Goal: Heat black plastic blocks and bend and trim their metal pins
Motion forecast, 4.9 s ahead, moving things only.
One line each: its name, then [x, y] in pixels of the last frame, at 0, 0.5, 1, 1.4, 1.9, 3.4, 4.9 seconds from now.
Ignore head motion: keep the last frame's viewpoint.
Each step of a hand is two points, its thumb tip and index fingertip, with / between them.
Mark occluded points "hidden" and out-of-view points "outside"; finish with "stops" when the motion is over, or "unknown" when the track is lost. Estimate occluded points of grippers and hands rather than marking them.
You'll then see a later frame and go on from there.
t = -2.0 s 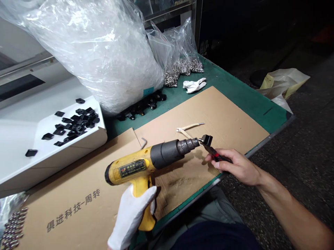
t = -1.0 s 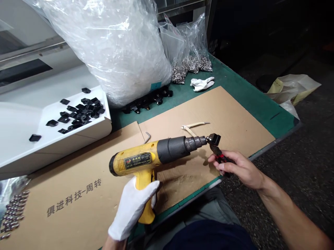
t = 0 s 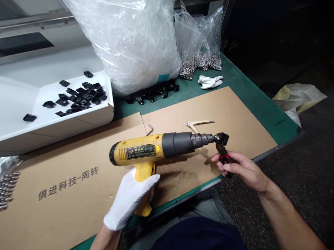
red and black cutting pliers: [224, 156] [225, 157] [224, 157] [224, 158] [223, 159] [235, 147] [234, 143]
black plastic block: [222, 139] [222, 139] [222, 139] [221, 139] [221, 140] [228, 136] [218, 142]
small silver metal pin: [216, 138] [216, 138] [216, 138] [215, 138] [216, 139] [224, 131] [215, 137]
left hand: [160, 174]/[150, 185] [159, 174]/[149, 184] [160, 174]/[150, 185] [159, 174]/[149, 185] [158, 175]/[149, 186] [154, 175]/[145, 189] [154, 177]/[145, 187]
right hand: [223, 164]/[213, 160] [223, 166]/[213, 162] [222, 166]/[212, 162] [223, 167]/[212, 162] [224, 169]/[212, 164] [227, 148]/[234, 137] [230, 144]/[236, 135]

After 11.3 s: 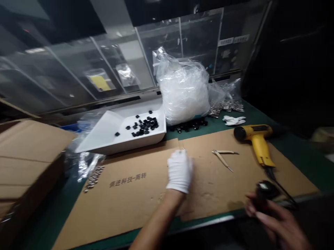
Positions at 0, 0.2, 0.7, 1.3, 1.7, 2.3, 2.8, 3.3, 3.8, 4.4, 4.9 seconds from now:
red and black cutting pliers: hidden [231, 206] [227, 199] [216, 201] [216, 200] [216, 201] [203, 194] [208, 201] [208, 204] [209, 208] [210, 224]
black plastic block: hidden [234, 191] [231, 187] [207, 194] [207, 196] [205, 199] [189, 188] [190, 192] [191, 196] [193, 196] [196, 206]
L-shaped metal hex key: hidden [184, 151] [187, 154] [182, 188] [184, 191] [188, 195] [180, 191] [181, 193] [182, 196] [185, 199] [189, 206]
small silver metal pin: hidden [230, 188] [228, 184] [201, 191] [201, 194] [197, 197] [184, 189] [185, 192] [186, 195] [190, 195] [194, 206]
left hand: [192, 158]/[189, 155] [182, 157]/[179, 157] [182, 161]/[183, 162] [181, 198]/[189, 206] [182, 202]/[189, 209] [185, 205]/[192, 214] [180, 199]/[185, 211] unknown

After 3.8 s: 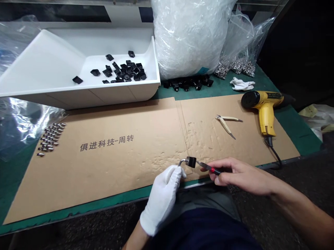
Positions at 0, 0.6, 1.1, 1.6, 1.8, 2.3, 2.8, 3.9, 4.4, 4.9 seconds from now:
red and black cutting pliers: [212, 169] [210, 172] [210, 186] [208, 189] [208, 188] [205, 188] [202, 187] [211, 185] [213, 183] [208, 172]
black plastic block: [192, 162] [194, 161] [195, 170] [197, 170] [197, 169] [196, 169] [195, 168] [198, 162] [200, 167] [197, 162]
L-shaped metal hex key: [181, 162] [186, 165] [189, 171] hidden hidden hidden hidden [190, 162] [193, 168] [191, 158]
small silver metal pin: [186, 160] [190, 161] [193, 170] [194, 171] [194, 169] [193, 169] [192, 168] [195, 160] [197, 166] [194, 160]
left hand: [180, 168]/[183, 180] [186, 171]/[189, 185] [189, 179]/[192, 194] [189, 180]/[195, 180] [190, 180]/[194, 178] [189, 175]/[191, 188] [184, 169]/[194, 190] [188, 165]/[192, 182] [193, 174]/[196, 182] [180, 168]/[184, 161]
right hand: [218, 183]/[209, 183] [214, 186]/[212, 184] [213, 210]/[211, 198] [209, 213]/[209, 200] [208, 213]/[209, 200] [204, 212]/[205, 201] [201, 212]/[201, 201] [212, 199]/[209, 195] [218, 191]/[217, 191] [214, 181]/[215, 182]

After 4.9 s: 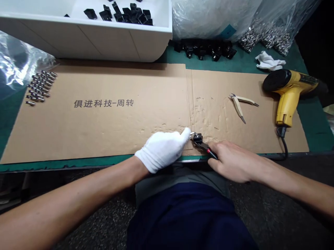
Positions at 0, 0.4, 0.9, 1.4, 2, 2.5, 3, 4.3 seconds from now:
red and black cutting pliers: [208, 150] [209, 149] [209, 147] [212, 153] [210, 150] [211, 145] [213, 141] [216, 143]
left hand: [179, 141]/[184, 136] [176, 140]/[182, 136] [173, 140]/[181, 135] [175, 136]/[180, 133] [184, 138]/[182, 135] [186, 139]/[185, 132] [188, 138]/[187, 135] [189, 140]/[189, 138]
right hand: [212, 159]/[214, 160] [212, 156]/[214, 157] [212, 156]/[217, 157] [216, 162]/[212, 159] [213, 160]/[213, 157] [210, 150]/[211, 154] [213, 144]/[218, 148] [213, 146]/[216, 146]

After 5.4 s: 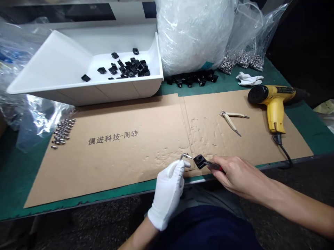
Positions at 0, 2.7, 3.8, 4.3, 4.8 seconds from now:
red and black cutting pliers: [217, 167] [201, 165] [193, 168] [195, 167] [192, 163]
L-shaped metal hex key: hidden [170, 151] [175, 153] [156, 141] [141, 140]
small silver metal pin: hidden [174, 150] [181, 152] stops
right hand: [215, 169]/[213, 170] [201, 167]/[194, 173] [192, 172]/[185, 177] [193, 170]/[189, 176] [193, 167]/[188, 172]

